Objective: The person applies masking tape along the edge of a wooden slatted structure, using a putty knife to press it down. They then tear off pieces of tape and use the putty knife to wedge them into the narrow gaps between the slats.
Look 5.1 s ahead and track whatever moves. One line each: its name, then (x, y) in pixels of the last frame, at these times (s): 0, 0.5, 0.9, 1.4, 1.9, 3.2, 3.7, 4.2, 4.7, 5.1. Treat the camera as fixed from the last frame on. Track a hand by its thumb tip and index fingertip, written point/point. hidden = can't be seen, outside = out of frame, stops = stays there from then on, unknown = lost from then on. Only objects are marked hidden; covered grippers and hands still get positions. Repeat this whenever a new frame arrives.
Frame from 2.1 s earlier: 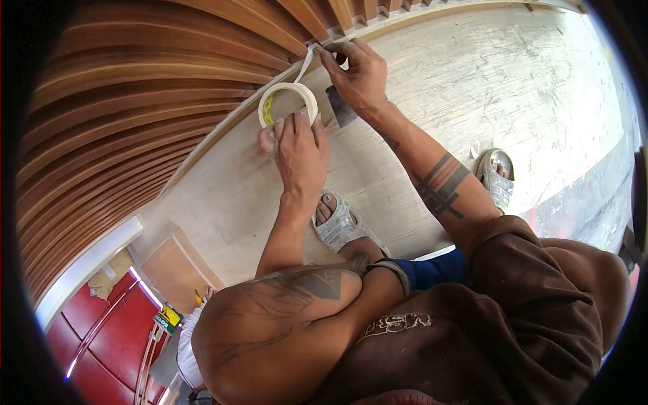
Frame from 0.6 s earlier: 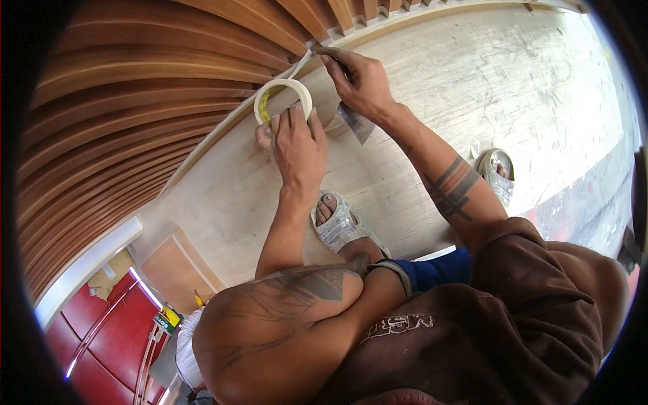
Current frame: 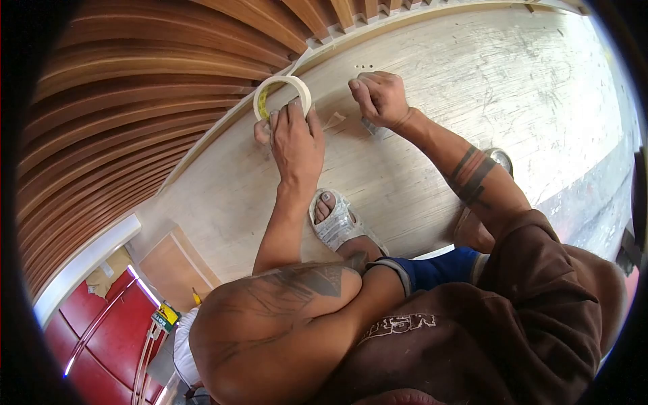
metal putty knife: (376, 124) (378, 103) (394, 105) (349, 48) (326, 44) (332, 73) (310, 81) (308, 79) (333, 49) (322, 63)
right hand: (346, 82)/(358, 93) (359, 94)/(376, 84) (392, 90)/(379, 88) (353, 58)/(354, 44) (333, 58)/(331, 40) (327, 82)/(320, 64) (324, 98)/(310, 71) (316, 106)/(306, 70) (338, 58)/(335, 46) (326, 75)/(324, 65)

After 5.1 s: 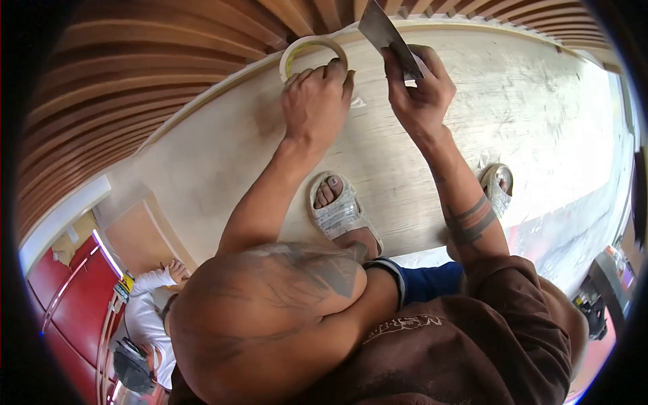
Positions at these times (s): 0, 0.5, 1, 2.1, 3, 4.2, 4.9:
roll of masking tape: (314, 63) (314, 64) (319, 63) (330, 58) (323, 97) (307, 109) (305, 103)
metal putty knife: (389, 39) (382, 36) (367, 39) (364, 31) (362, 31) (359, 32) (367, 36)
left hand: (348, 74)/(335, 77) (348, 76)/(336, 74) (350, 79)/(343, 75) (355, 92)/(354, 69) (335, 107)/(318, 106) (342, 119)/(327, 109) (343, 114)/(326, 105)
right hand: (388, 53)/(393, 43) (382, 54)/(383, 43) (366, 50)/(368, 35) (357, 49)/(363, 33) (362, 43)/(364, 35) (355, 50)/(361, 30) (360, 48)/(361, 37)

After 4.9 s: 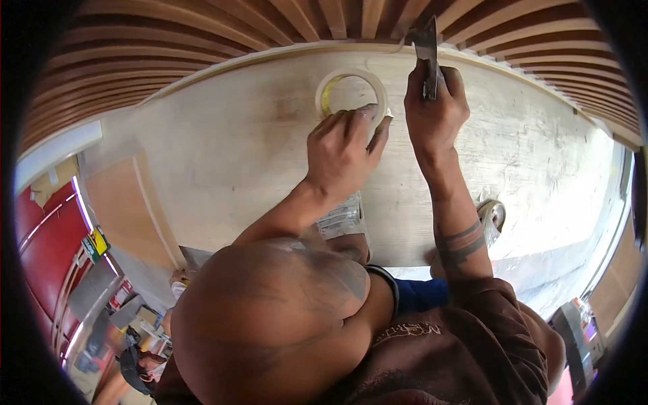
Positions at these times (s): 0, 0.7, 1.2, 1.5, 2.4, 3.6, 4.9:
roll of masking tape: (351, 100) (357, 103) (360, 105) (361, 105) (358, 106) (388, 126) (297, 75)
metal putty knife: (428, 57) (421, 51) (423, 52) (422, 54) (440, 69) (429, 51) (399, 57)
left hand: (384, 122)/(373, 108) (387, 127)/(378, 112) (389, 126)/(379, 113) (389, 126)/(381, 112) (380, 125)/(371, 113) (412, 150)/(407, 135) (332, 74)/(312, 69)
right hand: (418, 65)/(422, 55) (410, 56)/(414, 48) (412, 62)/(417, 49) (415, 59)/(419, 53) (432, 79)/(439, 69) (424, 64)/(427, 48) (388, 72)/(400, 56)

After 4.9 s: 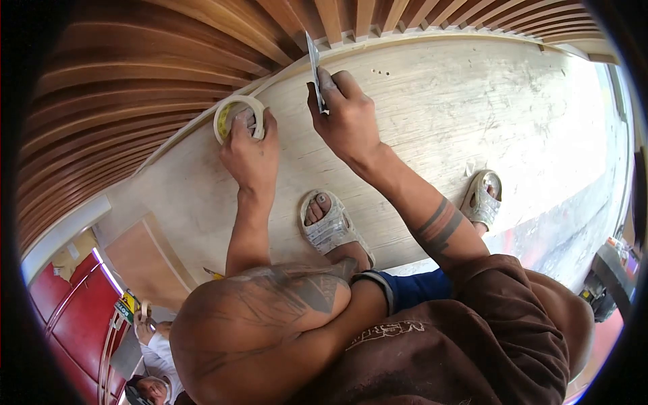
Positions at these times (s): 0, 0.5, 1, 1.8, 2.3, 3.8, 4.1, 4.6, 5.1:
roll of masking tape: (240, 120) (240, 120) (267, 147) (345, 123) (264, 144) (212, 127) (213, 128) (228, 133) (254, 126)
metal putty knife: (316, 71) (322, 78) (351, 50) (346, 42) (340, 45) (331, 64) (326, 63) (310, 75) (314, 70)
left hand: (268, 108)/(251, 110) (267, 110)/(252, 109) (294, 145)/(279, 143) (380, 141)/(368, 130) (294, 142)/(282, 142) (235, 107)/(227, 118) (236, 106)/(227, 117) (254, 118)/(242, 129) (287, 118)/(271, 123)
right hand: (312, 89)/(316, 70) (325, 89)/(322, 73) (350, 65)/(350, 55) (347, 56)/(341, 44) (342, 58)/(338, 47) (331, 79)/(330, 73) (327, 77)/(325, 69) (308, 82)/(307, 68) (310, 76)/(309, 62)

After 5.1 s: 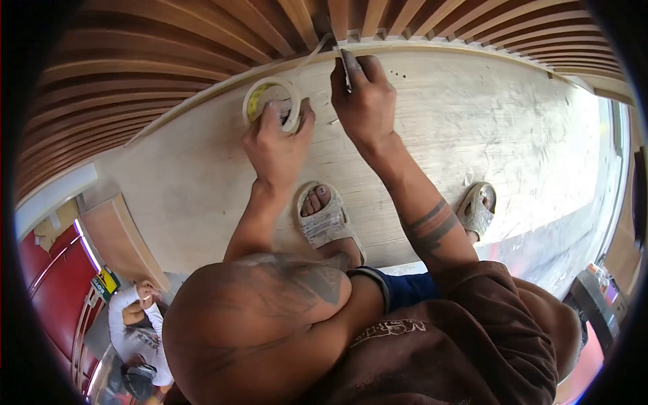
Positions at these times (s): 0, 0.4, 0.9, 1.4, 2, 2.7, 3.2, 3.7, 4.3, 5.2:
roll of masking tape: (271, 105) (272, 106) (270, 103) (276, 99) (279, 96) (309, 105) (295, 104) (295, 115) (278, 135) (295, 127)
metal putty knife: (342, 59) (339, 53) (331, 57) (358, 52) (378, 52) (350, 49) (337, 50) (346, 50) (349, 52) (377, 58)
left hand: (306, 102)/(289, 105) (309, 103)/(291, 104) (303, 106)/(288, 103) (313, 104)/(294, 101) (315, 103)/(298, 100) (342, 118)/(326, 113) (330, 110)/(312, 105) (325, 117)/(309, 115) (305, 129)/(288, 129) (326, 130)/(307, 134)
right hand: (337, 64)/(340, 51) (334, 72)/(336, 52) (325, 62)/(327, 53) (353, 58)/(360, 58) (370, 63)/(379, 65) (347, 63)/(351, 62) (336, 65)/(341, 63) (344, 64)/(347, 64) (342, 64)/(353, 73) (368, 67)/(373, 68)

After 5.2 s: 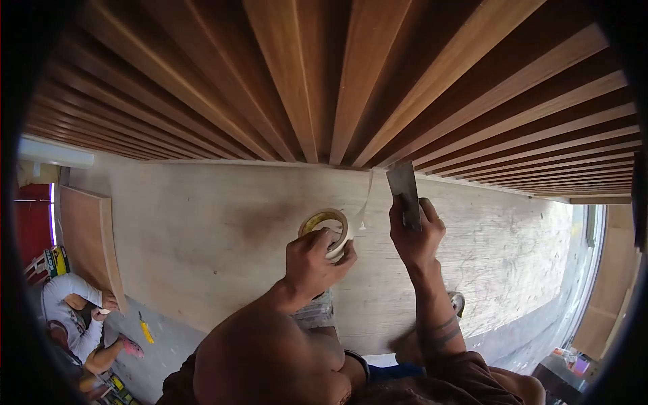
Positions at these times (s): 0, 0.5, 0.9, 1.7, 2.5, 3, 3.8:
roll of masking tape: (325, 232) (325, 231) (303, 221) (290, 223) (277, 198) (276, 196) (323, 246)
metal putty knife: (405, 193) (397, 201) (392, 194) (391, 193) (390, 189) (392, 194) (394, 193)
left hand: (349, 242)/(335, 241) (352, 242)/(338, 240) (328, 222)/(316, 224) (310, 222)/(300, 216) (303, 192)/(291, 192) (297, 188)/(285, 187) (348, 248)/(332, 246)

